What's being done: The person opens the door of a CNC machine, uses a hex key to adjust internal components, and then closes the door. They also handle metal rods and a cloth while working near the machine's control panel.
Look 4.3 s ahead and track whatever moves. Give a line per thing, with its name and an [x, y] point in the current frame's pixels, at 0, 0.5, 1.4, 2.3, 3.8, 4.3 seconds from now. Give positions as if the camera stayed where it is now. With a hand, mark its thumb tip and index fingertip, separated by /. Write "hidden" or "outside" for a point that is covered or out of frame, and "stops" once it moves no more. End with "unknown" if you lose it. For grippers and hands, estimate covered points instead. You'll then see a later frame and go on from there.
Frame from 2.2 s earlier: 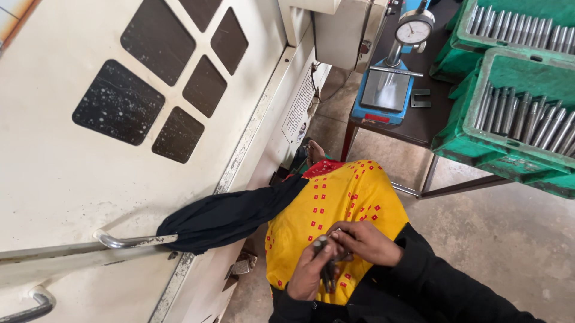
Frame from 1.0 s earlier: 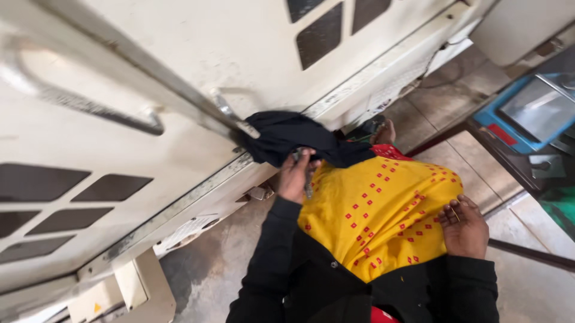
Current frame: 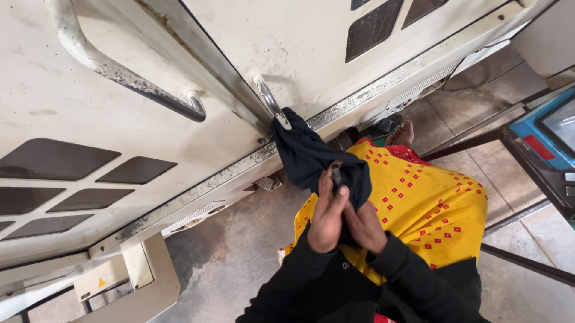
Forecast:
black cloth: [322, 166] [327, 175] [330, 172] [308, 179] [305, 162] [305, 162]
steel rod: [336, 178] [343, 185] [336, 178] [295, 224] [301, 207] [263, 208]
steel rod: [341, 179] [353, 183] [342, 180] [300, 222] [306, 202] [402, 174]
left hand: [341, 188]/[339, 167] [320, 184]/[300, 161] [315, 198]/[314, 170] [292, 212]/[317, 232] [314, 194]/[329, 190] [245, 187]/[270, 184]
right hand: [342, 199]/[337, 188] [361, 195]/[350, 178] [348, 207]/[343, 204] [335, 224]/[325, 205] [353, 211]/[356, 184] [370, 180]/[361, 175]

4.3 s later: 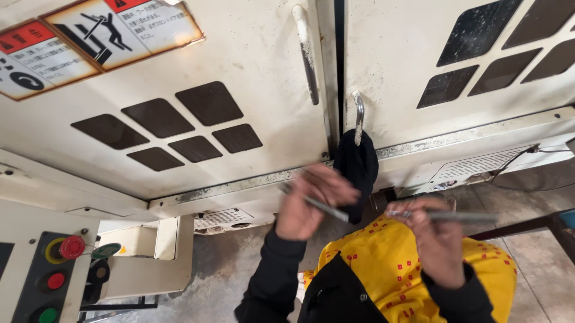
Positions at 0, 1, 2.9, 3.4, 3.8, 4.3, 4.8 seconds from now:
steel rod: [314, 203] [316, 92] hidden hidden hidden [327, 83] [327, 83]
steel rod: [445, 217] [370, 124] hidden hidden hidden hidden [375, 131]
cream sliding door with warning labels: [198, 85] [172, 83] hidden hidden [177, 69] [171, 69] [176, 75]
cream sliding door with chrome handle: [454, 63] [432, 40] hidden hidden hidden hidden hidden
left hand: [306, 181]/[327, 185] [326, 77]/[323, 55] unknown
right hand: [412, 216]/[404, 210] [367, 113]/[355, 120] unknown

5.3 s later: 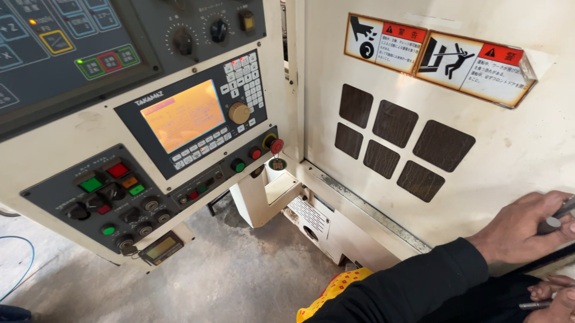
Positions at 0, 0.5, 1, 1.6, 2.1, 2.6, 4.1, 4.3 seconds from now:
steel rod: [541, 305] [541, 306] [543, 306] [551, 304] [554, 307] [559, 310] [564, 303] [564, 302]
right hand: [570, 266]/[550, 261] [574, 269]/[552, 261] [571, 275]/[544, 267] outside/[543, 284] [574, 298]/[544, 289] outside/[550, 291] [568, 294]/[546, 289] [567, 295]/[546, 288]

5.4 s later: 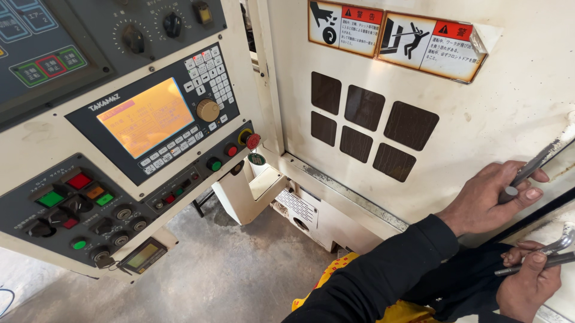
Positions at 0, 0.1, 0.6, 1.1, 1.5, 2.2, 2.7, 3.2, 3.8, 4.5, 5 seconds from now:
steel rod: [510, 193] [510, 193] [509, 193] [510, 195] [511, 195] [508, 193] [506, 192] [506, 193] [476, 195] [428, 186] [390, 168]
steel rod: [537, 265] [537, 264] [536, 264] [538, 267] [539, 267] [537, 265] [537, 264] [536, 265] [511, 265] [471, 240] [467, 232]
cream sliding door with warning labels: [395, 94] [395, 95] [395, 95] [396, 96] [396, 96] [394, 95] [392, 94] [391, 93] [374, 114] [415, 158] [383, 147]
cream sliding door with chrome handle: [555, 235] [555, 235] [554, 233] [555, 235] [556, 234] [556, 232] [554, 231] [555, 232] outside [535, 197] [536, 194]
left hand: [538, 195]/[534, 189] [539, 196]/[534, 189] [537, 195]/[533, 188] [539, 197]/[535, 190] [537, 197]/[536, 187] [535, 194]/[532, 187] [533, 192]/[534, 183] [534, 193]/[533, 184] [497, 195]/[501, 179] [449, 165]/[444, 148] [407, 146]/[392, 116]
right hand: [539, 255]/[518, 252] [539, 254]/[518, 253] [537, 255]/[518, 252] [540, 256]/[520, 255] [540, 258]/[521, 254] [539, 256]/[519, 253] [537, 256]/[518, 253] [537, 257]/[517, 254] [522, 246]/[507, 241] [460, 236]/[448, 227] [459, 230]/[447, 219]

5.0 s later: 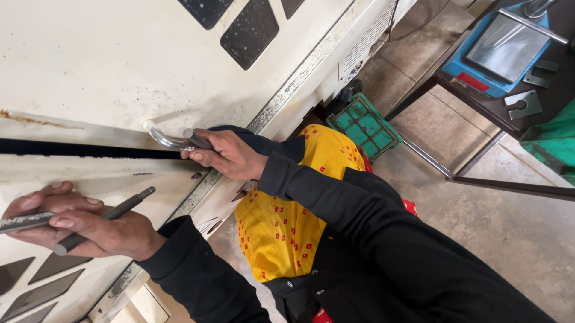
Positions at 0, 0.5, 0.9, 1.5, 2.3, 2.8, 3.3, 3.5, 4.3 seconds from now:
steel rod: [105, 221] [109, 219] [113, 217] [127, 221] [136, 170] [105, 178] [111, 181] [108, 189] [103, 206]
steel rod: [199, 140] [202, 139] [205, 138] [226, 120] [240, 115] [187, 125] [235, 92] [235, 99] [240, 105]
cream sliding door with warning labels: [63, 238] [56, 238] [54, 241] outside outside outside outside outside outside
cream sliding door with chrome handle: [153, 63] [149, 63] [149, 56] outside outside outside outside outside outside
left hand: [61, 212]/[4, 223] [65, 211]/[14, 203] [70, 207]/[43, 192] [32, 267]/[16, 189] [47, 200]/[32, 106] [71, 150]/[66, 100] [81, 145]/[66, 104] [74, 155]/[59, 110] [64, 176]/[45, 127]
right hand: [193, 156]/[186, 153] [194, 156]/[189, 154] [198, 154]/[191, 152] [221, 128]/[214, 130] [223, 126]/[207, 104] [166, 130]/[152, 123] [219, 86]/[207, 71] [224, 88]/[214, 92] [231, 102]/[225, 105]

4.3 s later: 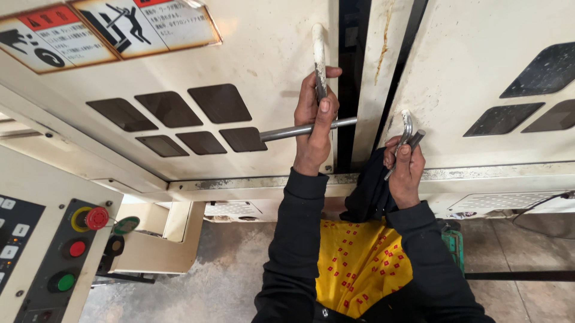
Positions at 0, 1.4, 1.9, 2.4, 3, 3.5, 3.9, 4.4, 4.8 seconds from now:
steel rod: [308, 129] [318, 129] [321, 127] [324, 126] [326, 126] [325, 127] [323, 129] stops
cream sliding door with warning labels: [184, 81] [202, 106] [205, 108] [203, 108] [204, 107] stops
cream sliding door with chrome handle: [490, 85] [476, 99] [474, 103] [468, 100] [464, 98] [462, 100] [466, 102] [468, 97] [473, 98]
left hand: [329, 96]/[335, 68] [342, 99]/[343, 69] [350, 97]/[347, 68] [354, 97]/[348, 68] [356, 95]/[348, 66] [355, 96]/[347, 67] [354, 97]/[345, 68] stops
right hand: [407, 146]/[390, 146] [415, 146]/[399, 143] stops

